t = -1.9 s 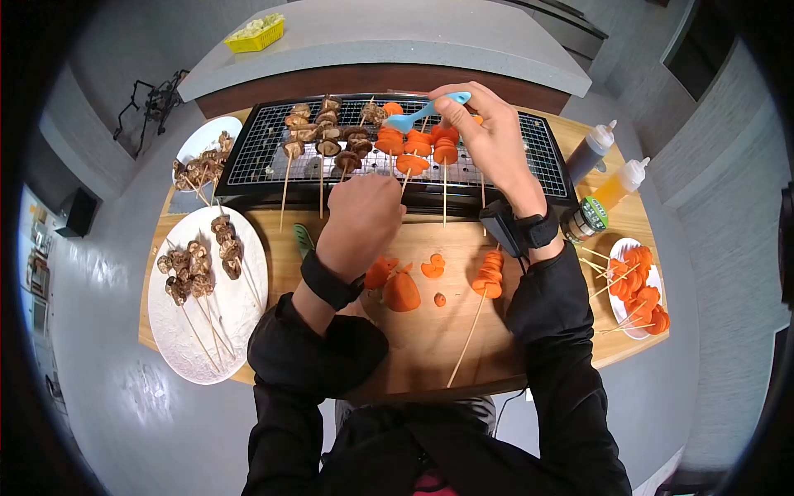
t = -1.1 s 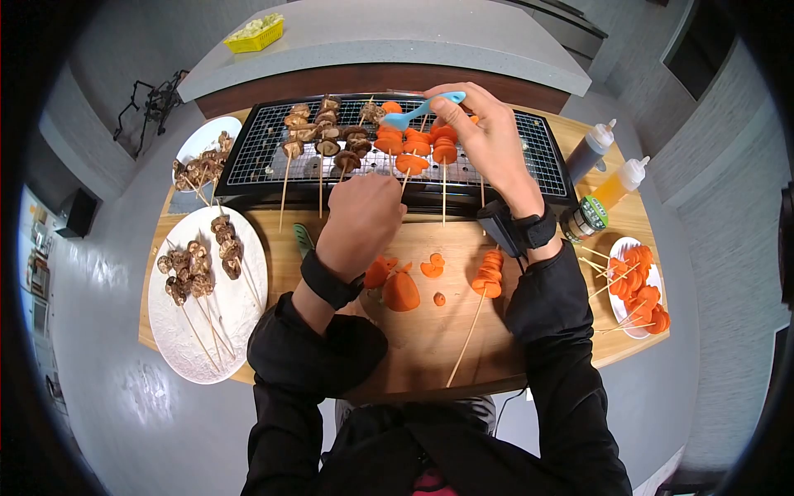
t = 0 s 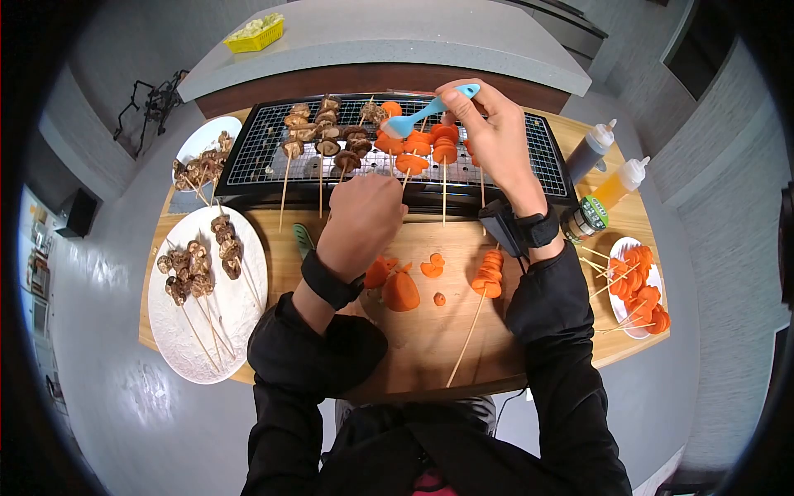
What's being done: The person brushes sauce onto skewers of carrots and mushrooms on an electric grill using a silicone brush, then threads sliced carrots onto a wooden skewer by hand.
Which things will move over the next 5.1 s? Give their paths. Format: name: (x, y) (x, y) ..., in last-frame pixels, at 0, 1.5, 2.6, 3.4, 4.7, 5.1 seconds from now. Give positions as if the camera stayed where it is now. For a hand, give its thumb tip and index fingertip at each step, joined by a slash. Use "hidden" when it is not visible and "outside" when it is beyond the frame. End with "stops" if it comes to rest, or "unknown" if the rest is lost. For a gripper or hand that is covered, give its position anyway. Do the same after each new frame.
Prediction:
blue silicone brush: (428, 110) (410, 125) (406, 96) (369, 112) (352, 100) (328, 85)
mushroom skewer: (357, 141) (357, 141) (351, 142) (338, 140) (342, 141) (351, 140)
right hand: (444, 95)/(441, 98) (427, 111)/(421, 106) (431, 83)/(427, 77) (385, 96)/(386, 95) (375, 80)/(375, 79) (342, 75)/(345, 70)

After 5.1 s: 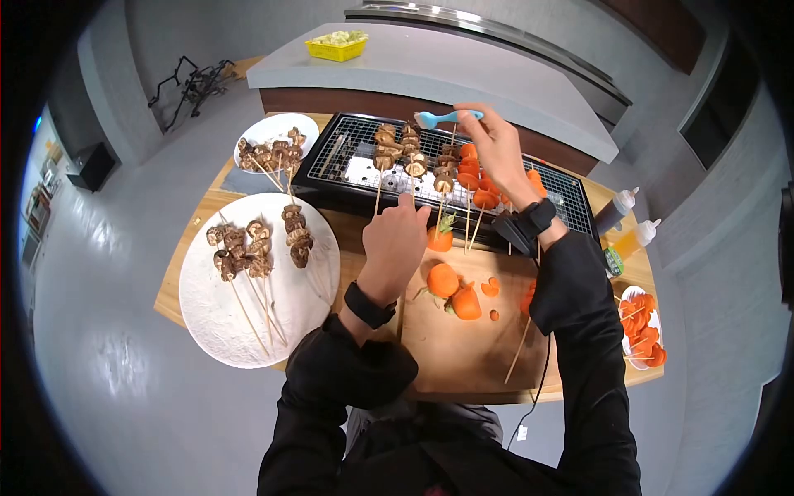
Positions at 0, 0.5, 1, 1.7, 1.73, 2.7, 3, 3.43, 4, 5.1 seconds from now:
blue silicone brush: (447, 118) (427, 123) (449, 135) (428, 131) (429, 133) (489, 129) (486, 132) (465, 123) (452, 146) (409, 138)
mushroom skewer: (413, 151) (412, 153) (412, 149) (413, 152) (413, 153) (410, 135) (400, 136) (428, 157) stops
left hand: (427, 208)/(409, 224) (425, 215)/(409, 226) (420, 215)/(407, 223) (419, 216)/(408, 224) (419, 216)/(407, 224) (414, 206)/(414, 215) (406, 205)/(402, 210) (417, 219)/(410, 220) (421, 216)/(416, 217) (387, 210)/(381, 218)
right hand: (464, 114)/(460, 110) (439, 123)/(438, 118) (469, 110)/(462, 116) (441, 124)/(441, 120) (444, 124)/(444, 123) (523, 114)/(510, 118) (520, 116)/(508, 119) (484, 119)/(479, 114) (470, 137)/(467, 132) (424, 138)/(419, 131)

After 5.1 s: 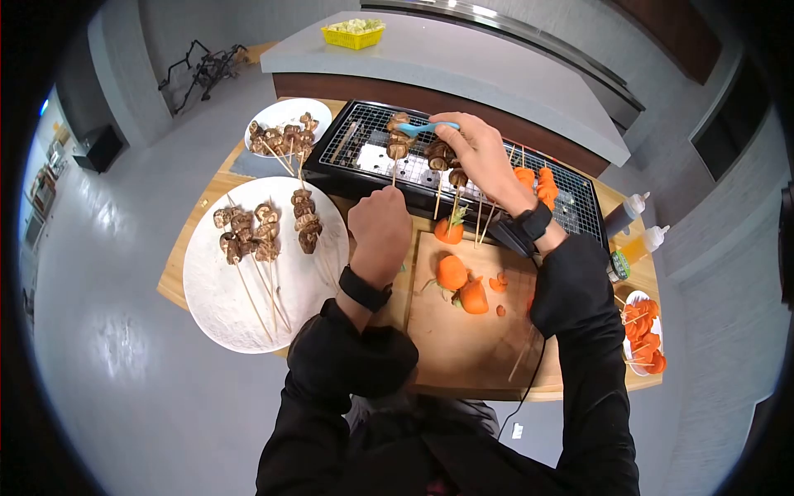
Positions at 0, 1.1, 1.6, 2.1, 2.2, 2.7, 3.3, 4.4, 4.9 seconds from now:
blue silicone brush: (426, 128) (448, 112) (438, 128) (434, 100) (429, 109) (534, 146) (637, 260) (620, 264) (621, 264)
left hand: (399, 199)/(393, 207) (395, 204)/(389, 198) (392, 208)/(388, 206) (388, 206)/(384, 207) (389, 206)/(384, 206) (399, 199)/(390, 203) (414, 176)/(401, 166) (463, 250)/(450, 250) (537, 354)/(502, 357)
right hand: (441, 128)/(436, 121) (480, 103)/(469, 102) (471, 109)/(461, 112) (460, 90)/(453, 96) (453, 93)/(447, 100) (577, 139)/(565, 137) (638, 285)/(637, 281) (619, 289)/(623, 274) (561, 323)/(565, 309)

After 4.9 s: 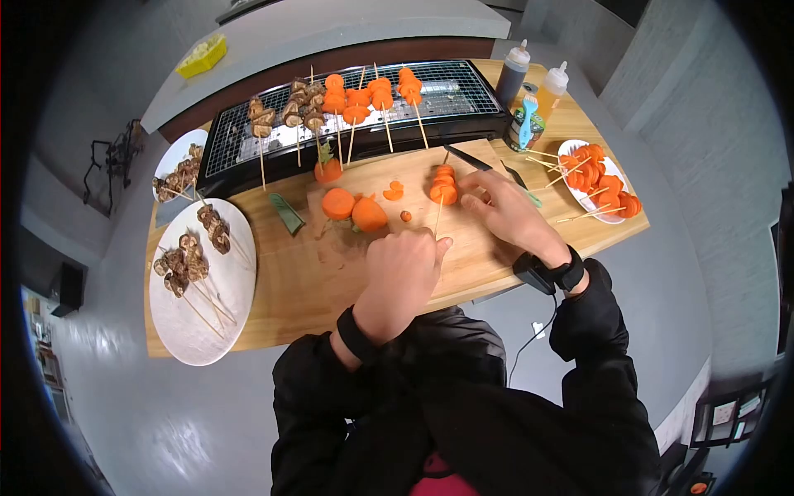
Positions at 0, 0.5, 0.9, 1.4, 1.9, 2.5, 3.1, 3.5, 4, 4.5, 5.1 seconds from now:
carrot slice skewer: (443, 186) (444, 189) (445, 206) (432, 215) (426, 216) (417, 213) (419, 213) (417, 211) (418, 211) (417, 208) (419, 205)
left hand: (448, 242)/(416, 260) (482, 255)/(451, 271) (465, 259)/(444, 264) (446, 235)/(448, 204) (432, 228)/(450, 201) (425, 222)/(441, 200) (425, 224)/(442, 202) (422, 226)/(443, 201) (420, 226)/(438, 203) (421, 222)/(446, 197) (432, 218)/(441, 189)
right hand: (466, 199)/(467, 185) (462, 216)/(459, 190) (472, 231)/(469, 210) (474, 231)/(471, 228) (470, 229)/(465, 222) (461, 221)/(454, 216) (464, 226)/(461, 219) (462, 227)/(458, 220) (459, 235)/(444, 223) (461, 229)/(450, 233) (462, 224)/(453, 231)

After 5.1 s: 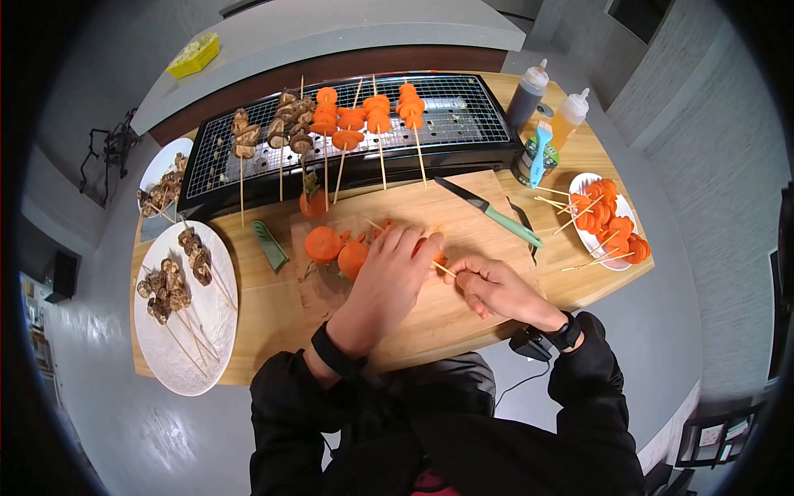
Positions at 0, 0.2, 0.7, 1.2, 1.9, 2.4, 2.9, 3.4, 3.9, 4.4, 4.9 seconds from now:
carrot slice skewer: (413, 247) (427, 238) (433, 237) (420, 250) (433, 223) (433, 218) stops
carrot slice skewer: (618, 236) (618, 236) (618, 236) (618, 236) (618, 236) (618, 236) (624, 228) (630, 200) (450, 243) (402, 261) (408, 261)
left hand: (426, 271)/(439, 240) (424, 256)/(428, 226) (440, 272)/(444, 247) (373, 274)/(369, 259) (361, 275)/(372, 244) (379, 279)/(383, 239) (377, 280)/(383, 238) (376, 281)/(379, 241) (375, 280)/(367, 232) (422, 287)/(433, 267) (427, 292)/(441, 267)
right hand: (459, 277)/(449, 284) (470, 271)/(459, 279) (471, 270)/(462, 282) (467, 270)/(460, 278) (474, 248)/(470, 253) (481, 254)/(482, 245) (612, 235)/(612, 234) (616, 230)/(611, 223) (520, 298)/(517, 289) (472, 313)/(459, 311) (503, 325)/(490, 311)

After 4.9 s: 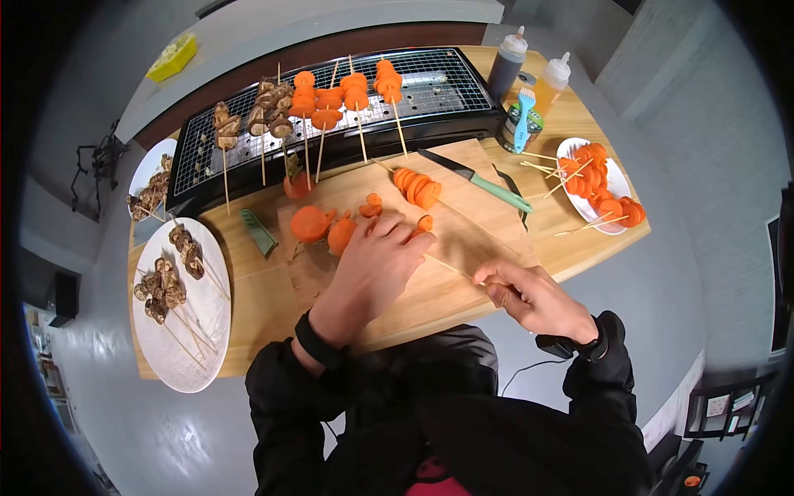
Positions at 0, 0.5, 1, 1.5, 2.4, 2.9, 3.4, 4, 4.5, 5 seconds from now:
carrot slice skewer: (395, 234) (415, 229) (406, 229) (563, 153) (615, 186) stops
carrot slice skewer: (623, 211) (623, 211) (623, 211) (623, 211) (623, 211) (628, 209) (596, 149) (380, 243) (375, 232) (375, 231)
left hand: (416, 264)/(427, 237) (396, 241)/(386, 191) (408, 260)/(411, 206) (410, 245)/(416, 190) (414, 250)/(421, 218) (414, 252)/(421, 224) (380, 219)/(384, 191) (402, 260)/(408, 237) (396, 253)/(411, 234) (392, 250)/(408, 230)
right hand: (496, 292)/(481, 279) (503, 288)/(485, 269) (490, 283)/(468, 274) (567, 243)/(555, 235) (608, 216)/(606, 230) (611, 214)/(608, 230) (590, 211)/(581, 215) (440, 274)/(441, 280) stops

